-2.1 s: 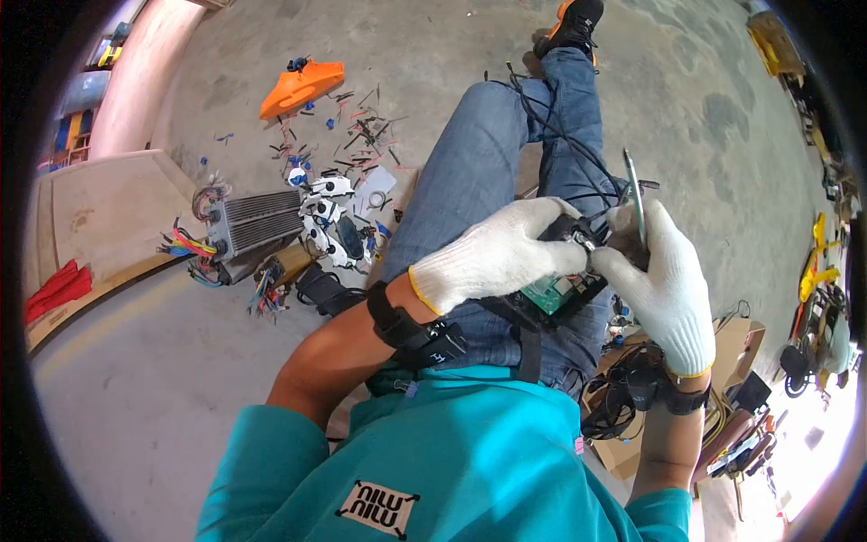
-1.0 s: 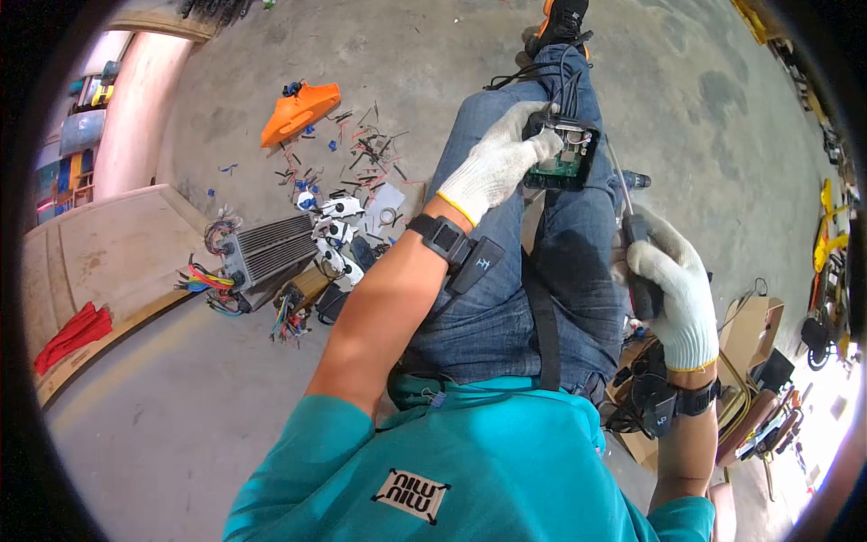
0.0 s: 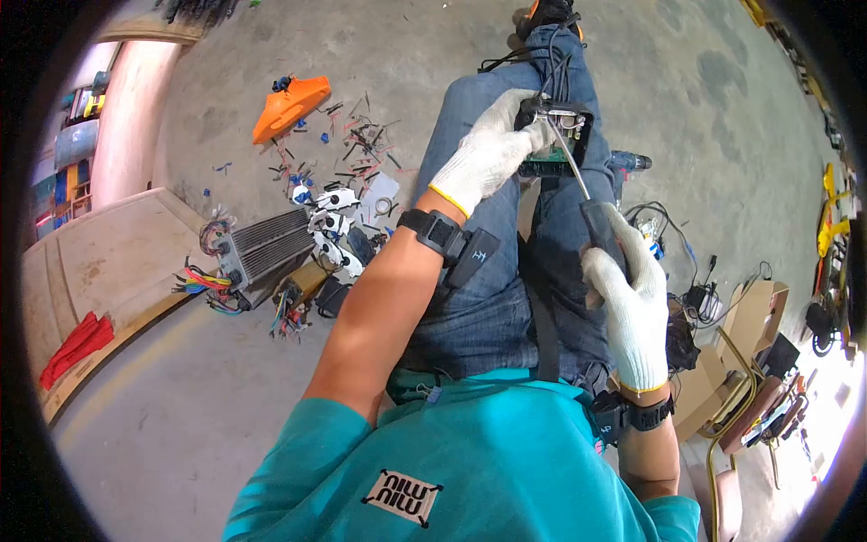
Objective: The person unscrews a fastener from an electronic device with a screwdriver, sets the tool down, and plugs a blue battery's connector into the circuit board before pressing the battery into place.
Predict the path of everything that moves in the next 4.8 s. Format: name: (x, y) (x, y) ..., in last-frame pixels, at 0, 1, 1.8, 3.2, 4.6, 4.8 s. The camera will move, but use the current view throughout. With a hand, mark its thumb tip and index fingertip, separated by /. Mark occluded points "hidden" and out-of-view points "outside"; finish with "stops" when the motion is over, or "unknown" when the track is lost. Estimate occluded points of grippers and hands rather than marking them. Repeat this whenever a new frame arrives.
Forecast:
screwdriver with black and red handle: (592, 207) (578, 203) (573, 202) (576, 202) (601, 186) (600, 182)
right hand: (593, 257)/(602, 218) (573, 252)/(596, 209) (565, 254)/(585, 216) (568, 254)/(587, 216) (613, 239)/(637, 202) (619, 241)/(650, 201)

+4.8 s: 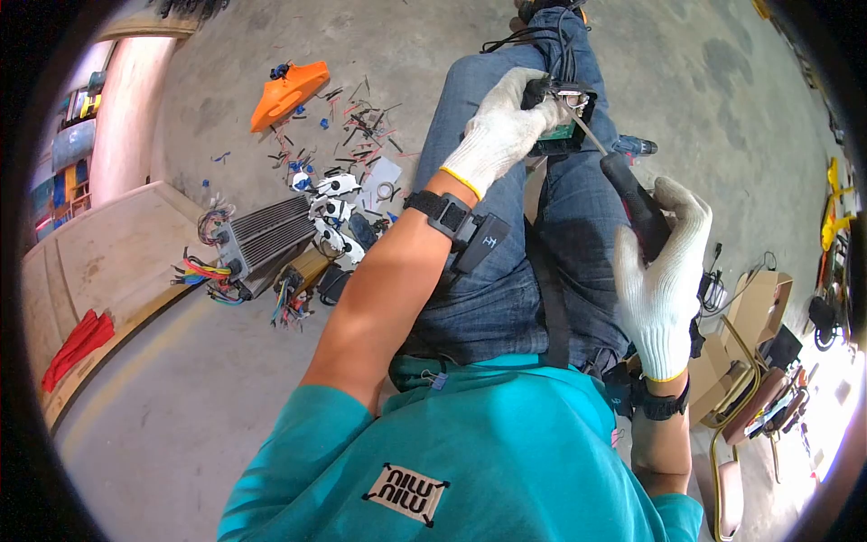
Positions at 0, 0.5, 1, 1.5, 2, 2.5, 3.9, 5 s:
right hand: (632, 224)/(664, 183) (639, 209)/(684, 168) (634, 208)/(686, 166) (641, 205)/(692, 164) (628, 215)/(670, 179) (629, 214)/(634, 168) (640, 189)/(629, 186) (642, 217)/(639, 170)

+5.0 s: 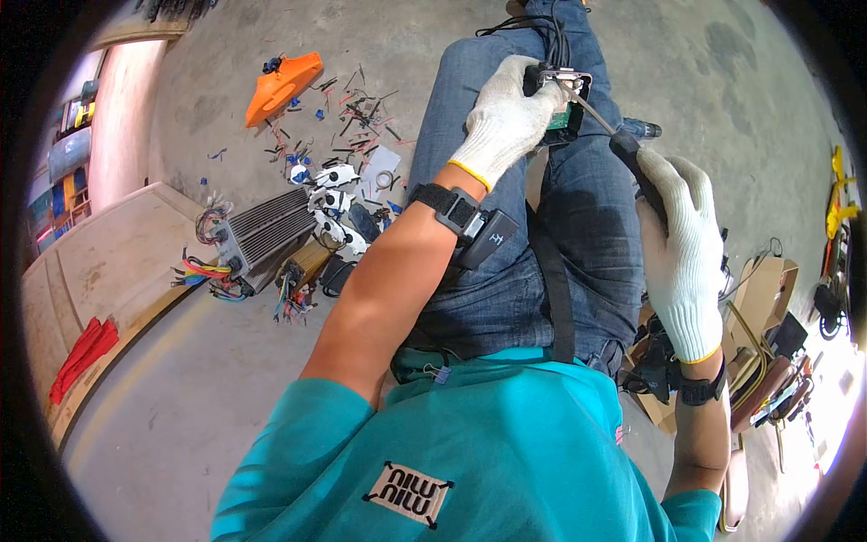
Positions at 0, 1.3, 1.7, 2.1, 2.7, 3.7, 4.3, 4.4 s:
right hand: (649, 205)/(645, 155) (649, 202)/(644, 153) (653, 200)/(636, 151) (644, 194)/(639, 148) (637, 192)/(626, 150) (637, 197)/(636, 153) (641, 197)/(652, 158) (640, 197)/(647, 154)

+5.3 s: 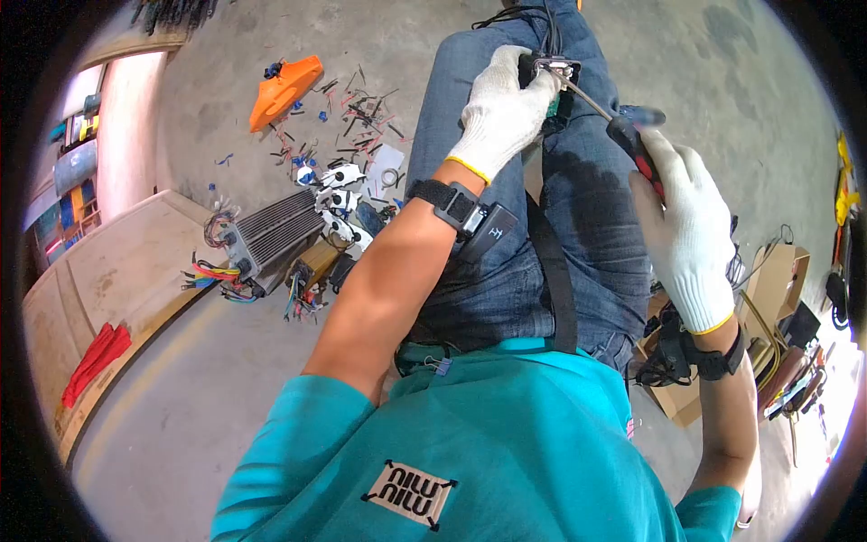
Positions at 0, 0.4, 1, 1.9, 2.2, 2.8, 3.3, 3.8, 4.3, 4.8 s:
right hand: (640, 177)/(650, 134) (653, 161)/(636, 149) (640, 173)/(646, 133) (638, 172)/(637, 131) (653, 153)/(631, 140) (649, 177)/(643, 130) (645, 180)/(642, 131) (645, 179)/(637, 131) (654, 177)/(633, 129) (647, 173)/(649, 135)

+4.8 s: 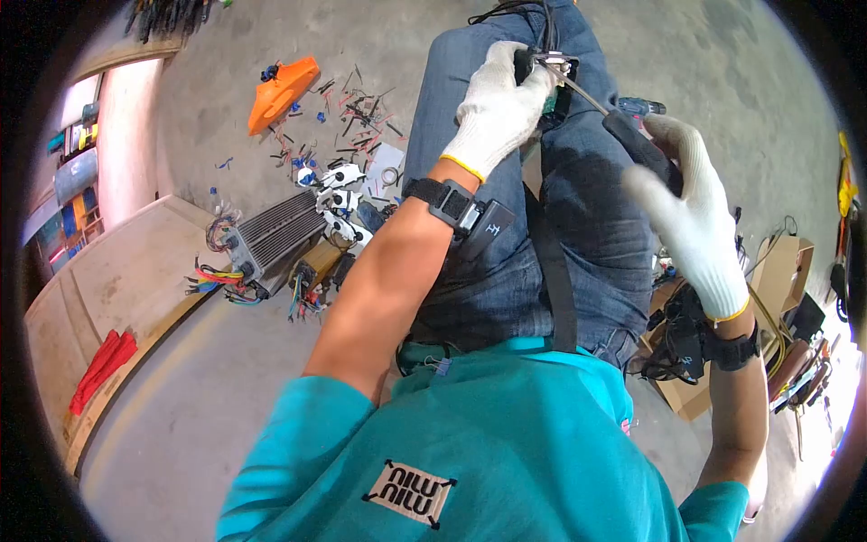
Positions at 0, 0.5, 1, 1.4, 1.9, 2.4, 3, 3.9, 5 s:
black electronic device with green circuit board and cables: (549, 89) (549, 91) (548, 89) (548, 87) (545, 88) (550, 90) (553, 93) (573, 114) (537, 124)
screwdriver with black and red handle: (614, 121) (614, 118) (622, 116) (617, 124) (613, 118) (619, 124) (621, 128) (625, 120) (603, 136)
left hand: (547, 72)/(522, 58) (550, 71)/(520, 56) (547, 72)/(524, 57) (547, 73)/(523, 53) (543, 71)/(525, 59) (558, 86)/(531, 58) (562, 85)/(538, 58) (551, 63)/(569, 72) (520, 82)/(549, 89)
right hand: (645, 168)/(646, 128) (659, 180)/(633, 126) (659, 146)/(642, 128) (644, 179)/(644, 128) (640, 149)/(631, 123) (643, 173)/(641, 119) (645, 161)/(646, 115) (612, 151)/(609, 150) (620, 161)/(609, 165)

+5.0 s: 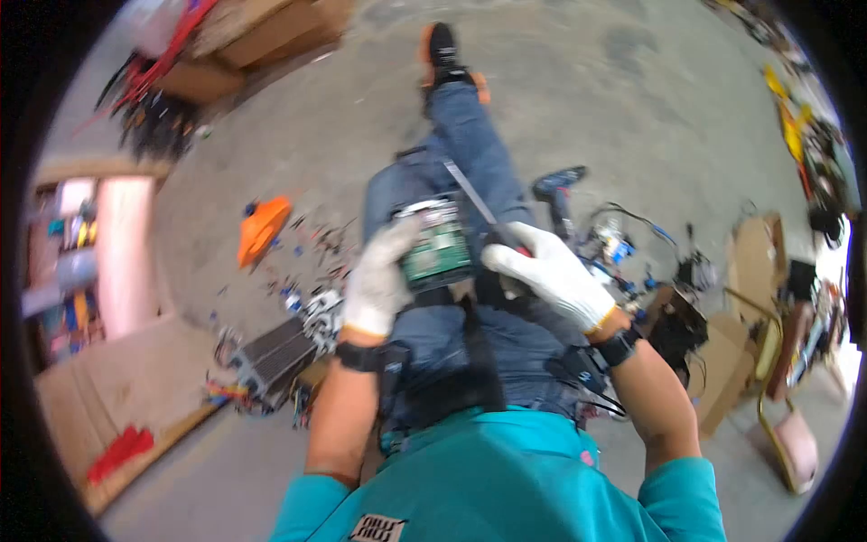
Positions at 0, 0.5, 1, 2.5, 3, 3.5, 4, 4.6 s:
black electronic device with green circuit board and cables: (433, 244) (406, 236) (415, 236) (348, 378) (350, 396) (428, 232) (450, 309) (478, 390)
screwdriver with black and red handle: (497, 232) (677, 293) (583, 335) (517, 278) (517, 278) hidden hidden hidden
blue battery pack in white holder: (612, 247) (612, 247) (612, 247) (623, 255) (612, 244) (612, 227) (583, 265) (589, 334)
left hand: (410, 219)/(440, 212) (385, 211)/(414, 202) (396, 210)/(419, 204) (285, 341)/(305, 338) (288, 364)/(302, 357) (405, 203)/(433, 226) (434, 307)/(443, 268) (451, 377)/(491, 338)
right hand: (495, 253)/(496, 257) (677, 281)/(671, 284) (590, 332)/(593, 338) (612, 256)/(615, 270) (598, 257)/(601, 264) (620, 234)/(610, 233) (600, 309)/(557, 252) (576, 400)/(566, 319)

